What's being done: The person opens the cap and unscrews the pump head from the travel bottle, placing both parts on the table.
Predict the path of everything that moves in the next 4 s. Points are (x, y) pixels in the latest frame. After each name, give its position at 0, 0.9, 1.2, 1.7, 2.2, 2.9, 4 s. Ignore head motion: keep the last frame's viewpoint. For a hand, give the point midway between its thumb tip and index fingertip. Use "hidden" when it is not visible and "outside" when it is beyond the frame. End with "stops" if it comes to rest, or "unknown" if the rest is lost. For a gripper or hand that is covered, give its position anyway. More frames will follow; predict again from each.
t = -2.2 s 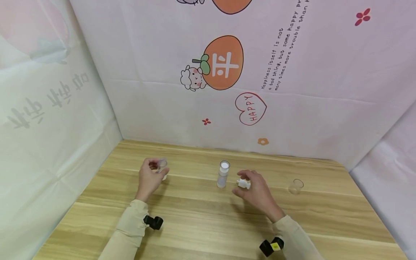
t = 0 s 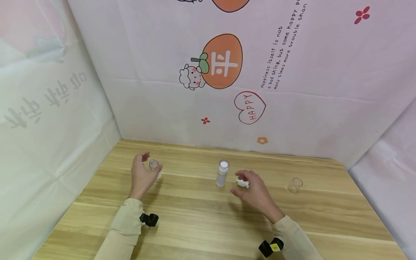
clear travel bottle body: (221, 180) (221, 180) (221, 180) (221, 180) (221, 180) (222, 178) (209, 175)
left hand: (159, 159) (185, 159) (198, 164) (215, 170) (222, 174) (228, 174) (220, 175)

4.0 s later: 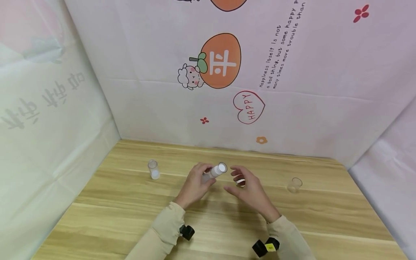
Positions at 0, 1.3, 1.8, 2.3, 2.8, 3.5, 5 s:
white pump head: (218, 170) (221, 178) (221, 179) (221, 178) (221, 177) (221, 178) (215, 176)
clear plastic cap: (221, 169) (225, 178) (226, 178) (226, 178) (227, 176) (227, 177) (245, 177)
left hand: (219, 175) (218, 180) (218, 181) (218, 180) (218, 179) (219, 181) (211, 180)
right hand: (231, 177) (224, 178) (225, 179) (225, 179) (226, 178) (226, 179) (247, 175)

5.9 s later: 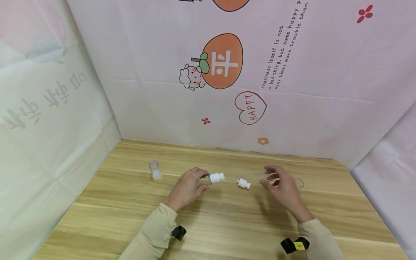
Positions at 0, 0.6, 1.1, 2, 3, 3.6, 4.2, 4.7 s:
clear travel bottle body: (204, 180) (204, 180) (205, 181) (204, 181) (205, 181) (207, 181) (211, 180) (215, 180)
white pump head: (216, 178) (217, 178) (217, 178) (216, 178) (218, 178) (219, 178) (224, 179) (229, 180)
left hand: (214, 182) (214, 182) (214, 183) (213, 183) (215, 183) (216, 182) (220, 182) (224, 181)
right hand: (266, 174) (272, 176) (271, 177) (270, 180) (270, 177) (256, 176) (234, 179) (228, 178)

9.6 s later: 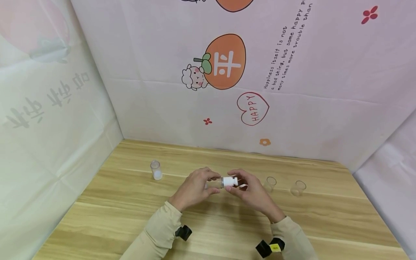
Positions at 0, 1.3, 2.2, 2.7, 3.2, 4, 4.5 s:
clear travel bottle body: (214, 183) (203, 179) (196, 175) (196, 174) (193, 174) (187, 172) (186, 173)
white pump head: (230, 181) (231, 181) (216, 183) stops
left hand: (224, 185) (212, 180) (205, 175) (204, 174) (202, 173) (195, 171) (192, 171)
right hand: (230, 182) (232, 183) (217, 184) (218, 181) (217, 180) (223, 180) (235, 181)

